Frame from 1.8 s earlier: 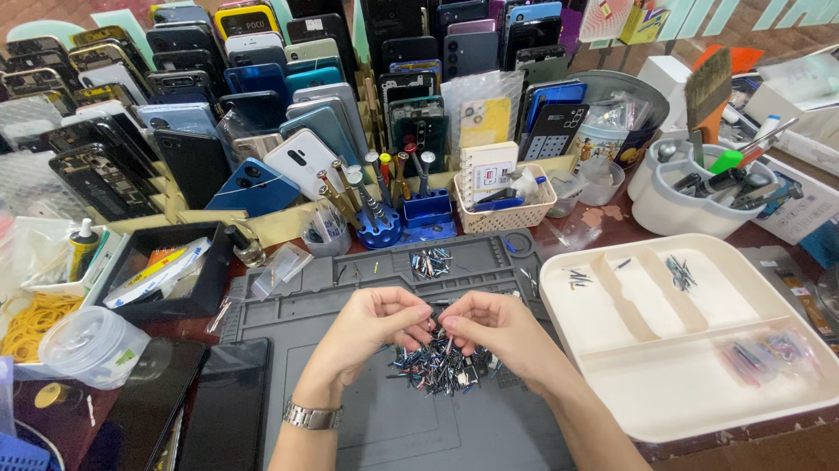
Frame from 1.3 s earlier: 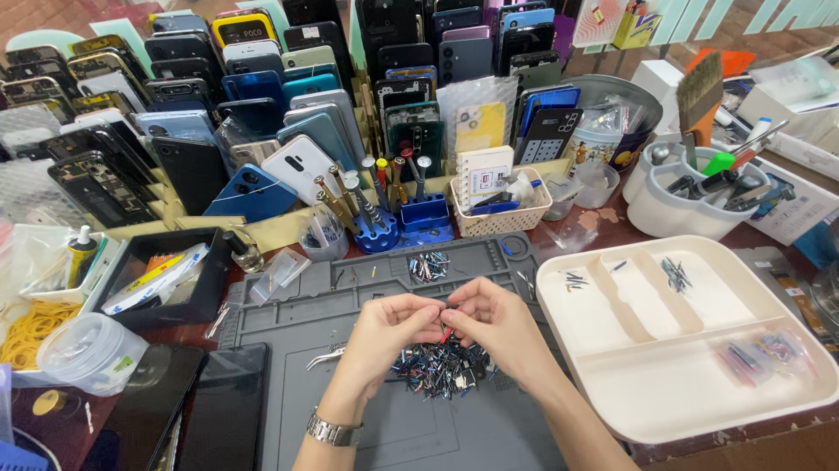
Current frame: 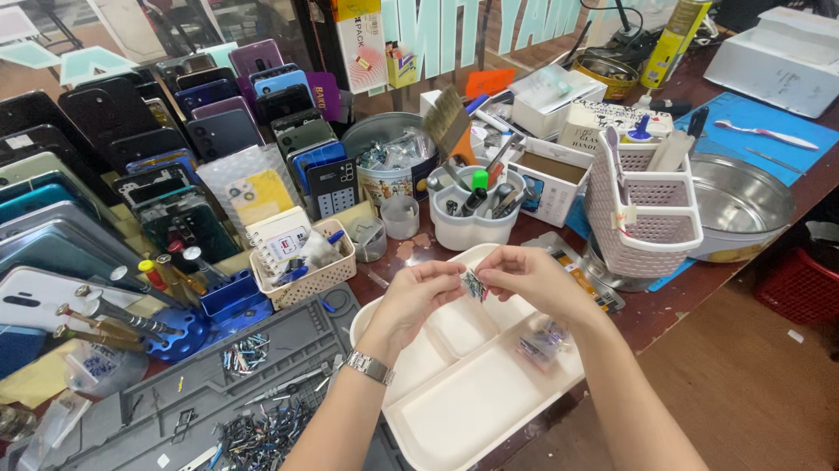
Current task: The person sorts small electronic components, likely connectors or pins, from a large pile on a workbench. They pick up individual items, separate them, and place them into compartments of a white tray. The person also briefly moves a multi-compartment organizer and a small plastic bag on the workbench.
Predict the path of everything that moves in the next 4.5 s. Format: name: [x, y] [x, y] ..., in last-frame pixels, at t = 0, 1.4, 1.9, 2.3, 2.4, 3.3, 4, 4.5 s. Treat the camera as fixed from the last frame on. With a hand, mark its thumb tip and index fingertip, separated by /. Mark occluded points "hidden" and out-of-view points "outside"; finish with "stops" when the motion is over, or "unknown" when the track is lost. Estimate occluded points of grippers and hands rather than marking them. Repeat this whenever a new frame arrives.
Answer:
left hand: [455, 279]/[461, 272] [387, 299]/[384, 296] [438, 289]/[438, 285] [425, 289]/[423, 287] [423, 285]/[424, 284] [443, 270]/[440, 274] [248, 340]/[259, 336] [254, 439]/[247, 428]
right hand: [481, 277]/[479, 282] [398, 312]/[396, 304] [498, 274]/[498, 269] [464, 271]/[468, 270] [461, 273]/[467, 272] [479, 256]/[484, 261] [316, 347]/[316, 336] [280, 426]/[282, 413]

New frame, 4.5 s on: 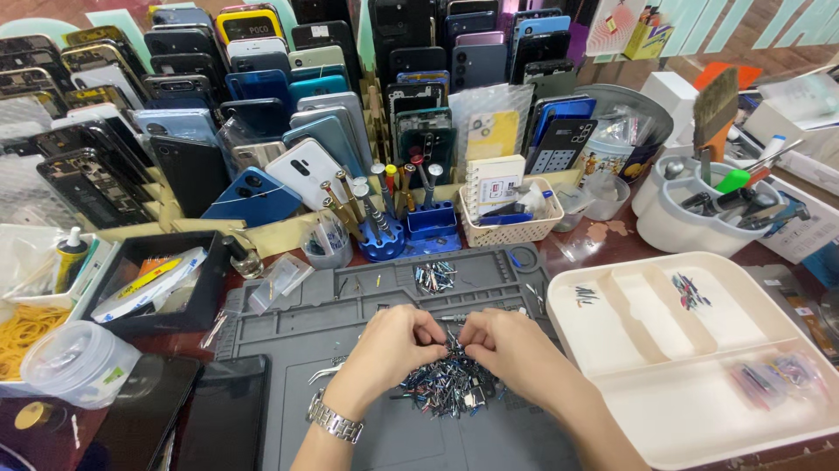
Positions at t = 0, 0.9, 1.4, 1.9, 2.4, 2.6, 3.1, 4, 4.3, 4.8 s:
black SIM card tray: hidden hidden [462, 333] [469, 331] [551, 320] [640, 336] [685, 396] [707, 389] stops
left hand: [443, 354]/[435, 342] [466, 367]/[459, 365] [456, 334]/[457, 324] [456, 342]/[448, 340] [554, 320]/[551, 320] [645, 336]/[636, 324] [692, 399]/[699, 392] [417, 274]/[414, 272] stops
right hand: [467, 353]/[468, 343] [488, 393]/[489, 380] [479, 340]/[477, 337] [488, 336]/[485, 330] [586, 331]/[585, 324] [681, 348]/[680, 343] [728, 391]/[722, 380] [454, 284]/[457, 271] [431, 281]/[448, 267] [437, 270]/[443, 265]

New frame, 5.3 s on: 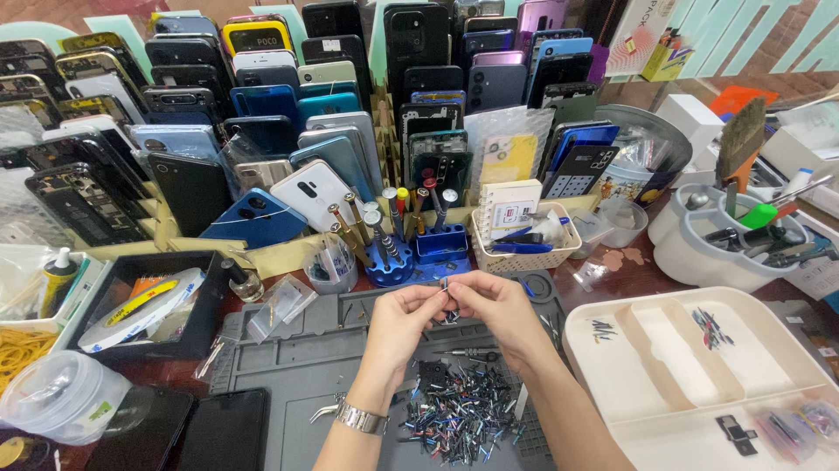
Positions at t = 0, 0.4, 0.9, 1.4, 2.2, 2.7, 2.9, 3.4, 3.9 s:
small blue button pins: [444, 284] [444, 284] [454, 294] [452, 296] [602, 333] stops
left hand: [442, 297]/[450, 295] [442, 296]/[450, 296] [446, 300]/[453, 298] [454, 307]/[457, 302] [601, 341]/[601, 332] [528, 319]/[523, 312] [441, 302]/[437, 299] [430, 302]/[429, 298] [434, 296]/[430, 289]
right hand: [456, 287]/[448, 286] [468, 280]/[463, 280] [464, 283]/[464, 284] [462, 302]/[462, 295] [613, 328]/[612, 324] [583, 309]/[592, 307] [494, 323]/[497, 313] [450, 312]/[461, 302] [452, 296]/[459, 298]

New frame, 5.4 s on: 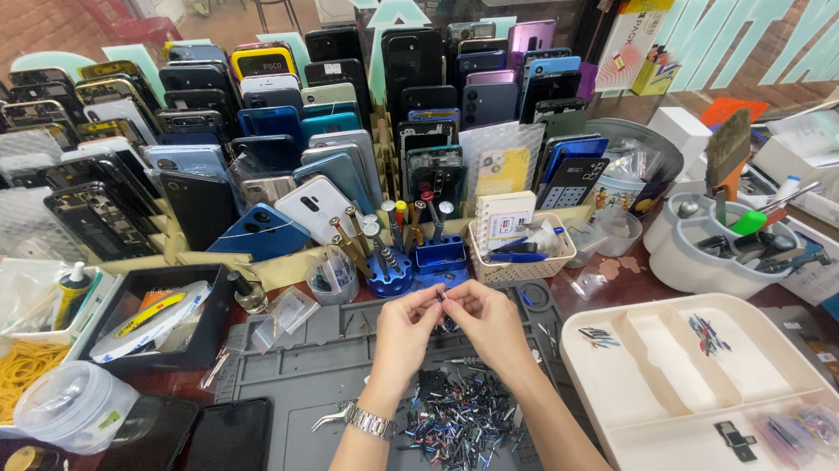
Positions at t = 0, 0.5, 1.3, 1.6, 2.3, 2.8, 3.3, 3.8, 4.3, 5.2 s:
small dark button pins: [442, 296] [446, 297] [592, 340] [590, 351] hidden hidden hidden hidden hidden hidden
left hand: [441, 305]/[443, 286] [444, 304]/[443, 300] [592, 348]/[590, 332] [567, 337]/[566, 323] [422, 308]/[419, 307] [429, 317]/[426, 309] [429, 298]/[430, 297] [439, 307]/[439, 303] stops
right hand: [447, 303]/[449, 302] [451, 303]/[451, 304] [601, 344]/[609, 346] [602, 335]/[606, 336] [452, 322]/[455, 311] [442, 317]/[450, 312] [447, 306]/[450, 307] [446, 300]/[442, 298] [447, 302]/[446, 292] [448, 297]/[445, 282]

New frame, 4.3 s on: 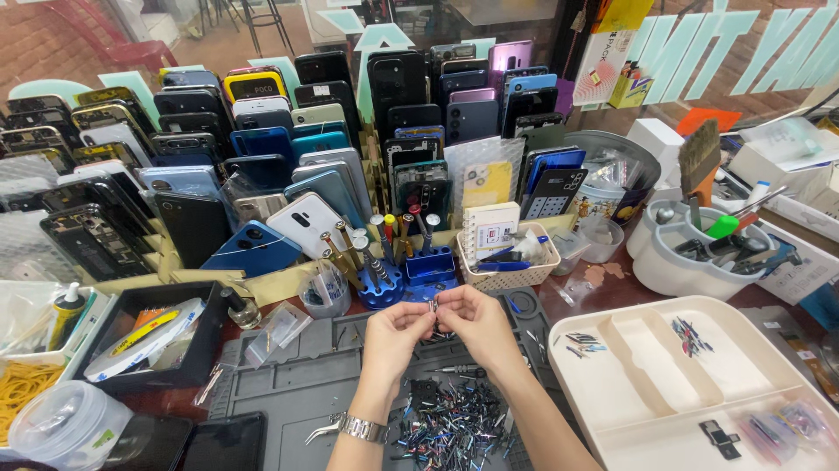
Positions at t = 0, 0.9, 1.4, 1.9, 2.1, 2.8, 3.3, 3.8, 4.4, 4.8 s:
small silver button pins: [433, 305] [433, 306] [433, 304] [434, 304] [433, 306] [451, 315] [576, 334] hidden hidden hidden
left hand: [432, 315]/[433, 310] [429, 313]/[429, 308] [432, 313]/[433, 310] [432, 312]/[434, 309] [433, 315]/[435, 311] [453, 323]/[455, 321] [579, 343]/[576, 337] [577, 350]/[572, 345] [450, 326]/[445, 320] [432, 322]/[429, 317]
right hand: [440, 311]/[439, 301] [441, 306]/[438, 291] [441, 304]/[439, 304] [444, 304]/[440, 303] [442, 305]/[438, 302] [456, 313]/[456, 314] [582, 333]/[585, 333] [581, 341]/[584, 326] [466, 342]/[468, 328] [454, 331]/[457, 321]

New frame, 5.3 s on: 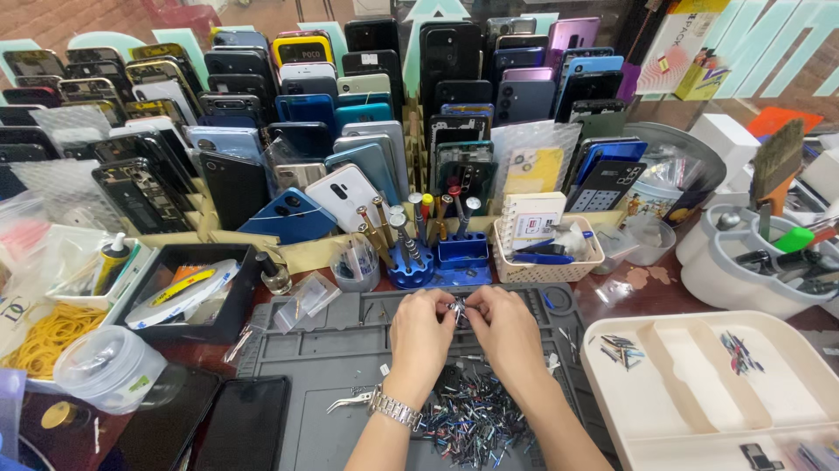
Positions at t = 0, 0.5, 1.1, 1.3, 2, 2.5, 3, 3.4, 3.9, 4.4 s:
thin metallic button pins: [458, 309] [467, 293] [469, 295] [465, 294] stops
left hand: [452, 313]/[449, 304] [467, 304]/[466, 296] [460, 302]/[463, 300] [455, 299]/[459, 297] [454, 294]/[456, 293] [461, 302]/[460, 298] [463, 303]/[463, 299] [457, 297]/[459, 291] stops
right hand: [469, 314]/[475, 306] [474, 294]/[470, 292] [477, 300]/[474, 282] [475, 301]/[473, 290] [479, 299]/[482, 298] [476, 296]/[471, 291] [474, 299]/[467, 288] [481, 292]/[473, 282] [474, 295]/[490, 262] [469, 300]/[473, 281]

